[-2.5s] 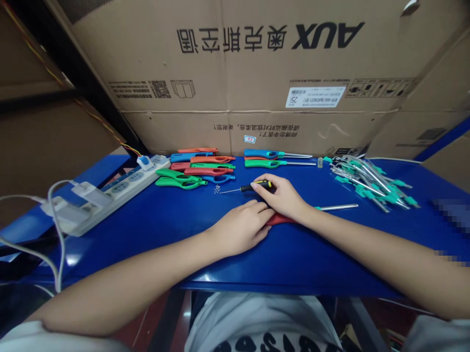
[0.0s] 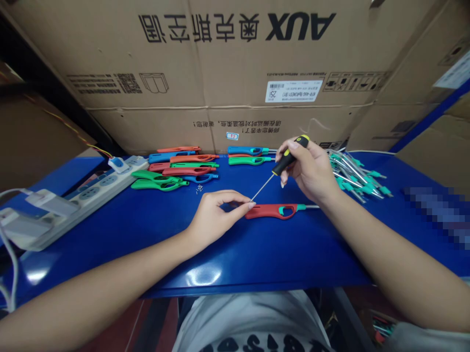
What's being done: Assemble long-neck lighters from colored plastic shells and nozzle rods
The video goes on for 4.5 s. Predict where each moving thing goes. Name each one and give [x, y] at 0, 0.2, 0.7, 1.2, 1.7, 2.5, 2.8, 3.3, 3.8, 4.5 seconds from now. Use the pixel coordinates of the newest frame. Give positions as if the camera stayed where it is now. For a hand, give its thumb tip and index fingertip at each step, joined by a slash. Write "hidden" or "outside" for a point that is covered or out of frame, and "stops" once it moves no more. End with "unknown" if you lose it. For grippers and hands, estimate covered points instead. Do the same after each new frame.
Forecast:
red long-neck lighter: [276, 210] [277, 210] [273, 211] [270, 211] [267, 213] [265, 213] [264, 215] [271, 214] stops
black and yellow screwdriver: [281, 164] [279, 164] [270, 172] [269, 169] [263, 175] [259, 178] [260, 180] [264, 180] [268, 184] [264, 180]
tiny silver screw: [251, 201] [255, 206] [257, 213] [252, 208] [250, 209] [253, 212] [255, 213] [257, 212] hidden hidden
left hand: [255, 205]/[254, 207] [258, 212]/[256, 213] [261, 219]/[258, 218] [250, 219]/[257, 205] [251, 220]/[257, 210] [253, 220]/[255, 214] [257, 223]/[257, 216] [259, 223]/[259, 216] [260, 226]/[260, 217] [260, 227]/[260, 218]
right hand: [287, 139]/[281, 151] [276, 160]/[276, 129] [260, 189]/[264, 143] [259, 180]/[267, 140] [254, 187]/[257, 151] [254, 196]/[251, 152] [254, 196]/[249, 157] [252, 191]/[248, 160] [254, 193]/[250, 162] [257, 184]/[251, 160]

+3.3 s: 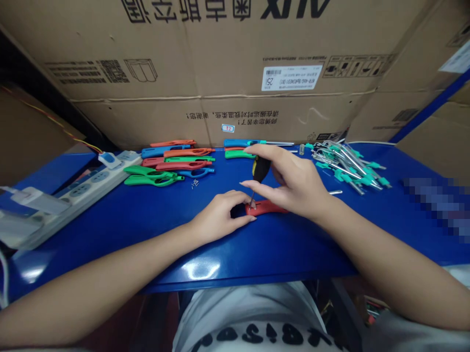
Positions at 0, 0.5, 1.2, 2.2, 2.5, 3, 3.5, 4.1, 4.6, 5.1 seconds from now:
right hand: [247, 184]/[242, 151] [249, 186]/[245, 154] [252, 177]/[245, 152] [261, 168]/[244, 150] [255, 175]/[250, 157] [264, 166]/[246, 154] [261, 167]/[240, 153] [255, 174]/[256, 156] [251, 178]/[251, 159] [258, 169]/[241, 152]

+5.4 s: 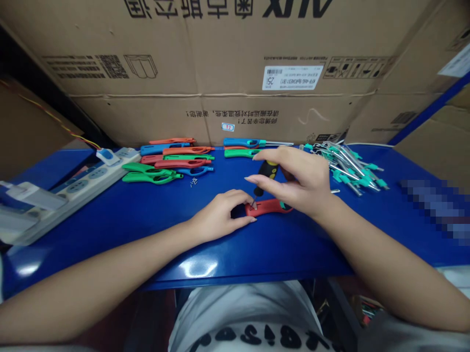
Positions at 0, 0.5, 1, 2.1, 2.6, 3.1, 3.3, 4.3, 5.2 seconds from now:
black and yellow screwdriver: [264, 177] [261, 181] [255, 179] [263, 177] [263, 178] [257, 181] [255, 177] [257, 182] [250, 182]
right hand: [249, 179]/[248, 162] [257, 171]/[247, 161] [257, 171]/[242, 161] [255, 175]/[248, 160] [253, 178]/[248, 164] [249, 182]/[243, 169] [263, 170]/[239, 164] [244, 183]/[241, 167] [251, 183]/[233, 168]

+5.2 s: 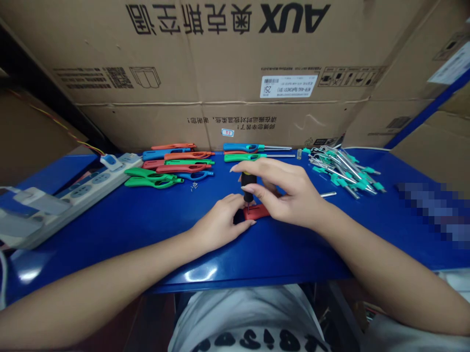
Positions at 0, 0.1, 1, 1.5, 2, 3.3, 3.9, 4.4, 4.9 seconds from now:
red long-neck lighter: [261, 211] [260, 211] [253, 199] [263, 184] [252, 154] [250, 153] [251, 152] [250, 152] [246, 154]
black and yellow screwdriver: [248, 187] [248, 188] [325, 136] [339, 141] [347, 141] [316, 160] [315, 163] [315, 164] [310, 166]
left hand: [254, 220]/[251, 214] [253, 220]/[251, 214] [228, 204]/[235, 199] [249, 186]/[252, 184] [239, 159]/[242, 157] [239, 157]/[241, 150] [238, 155]/[241, 151] [238, 158]/[239, 149] [201, 159]/[197, 155]
right hand: [249, 187]/[232, 173] [247, 188]/[231, 175] [312, 141]/[308, 130] [317, 146]/[315, 141] [320, 145]/[321, 143] [303, 171]/[302, 164] [303, 170]/[301, 163] [299, 169]/[301, 163] [292, 159]/[290, 154]

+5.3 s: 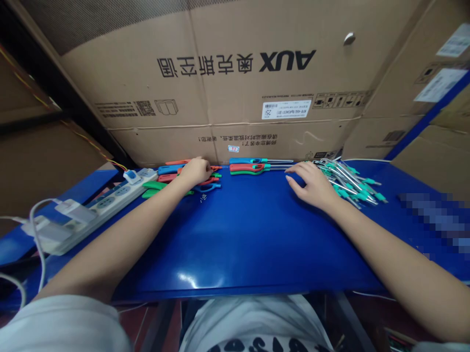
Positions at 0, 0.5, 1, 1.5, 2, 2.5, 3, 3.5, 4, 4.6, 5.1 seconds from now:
orange plastic shell half: [209, 169] [243, 178] [258, 212] [253, 205] [254, 208] [261, 194] [254, 204] [256, 204] [245, 197] stops
orange plastic shell half: [209, 171] [243, 180] [258, 216] [254, 209] [255, 211] [257, 208] [262, 221] [262, 221] [263, 219] [262, 216] [257, 215]
left hand: [211, 171]/[208, 174] [242, 184]/[237, 186] [254, 222]/[259, 211] [249, 214]/[248, 203] [251, 217]/[249, 206] [248, 213]/[249, 196] [247, 210]/[246, 201] [251, 210]/[248, 200] [256, 227]/[253, 219] [253, 223]/[252, 217] [247, 221]/[245, 215]
right hand: [288, 178]/[284, 175] [276, 192]/[272, 176] [266, 223]/[269, 221] [270, 215]/[274, 212] [271, 215]/[276, 210] [280, 184]/[284, 188] [275, 212]/[284, 213] [274, 209]/[293, 211] [329, 174]/[329, 170] [332, 184]/[337, 186] [333, 169]/[335, 169]

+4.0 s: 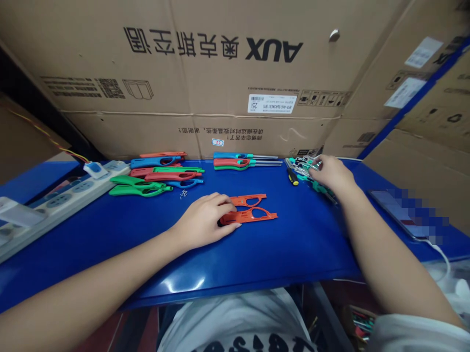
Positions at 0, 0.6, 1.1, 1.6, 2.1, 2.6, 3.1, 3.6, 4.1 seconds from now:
orange plastic shell half: [247, 216] [246, 213] [241, 212] [230, 210] stops
metal nozzle rod with white wires: hidden hidden [319, 165] [264, 186] [257, 191] [257, 207] stops
left hand: [239, 225]/[236, 216] [236, 221]/[235, 214] [230, 218]/[228, 212] [226, 217]/[220, 203] [228, 203]/[229, 185] [229, 204]/[229, 207] [226, 206]/[230, 207] [227, 209]/[231, 211] [227, 209]/[232, 213]
right hand: [310, 172]/[311, 167] [313, 181]/[317, 182] [314, 166]/[316, 166] [265, 190]/[267, 190] [258, 194]/[256, 196] [258, 212]/[255, 208] [259, 213]/[260, 210] [259, 211]/[263, 213] [252, 214]/[252, 210]

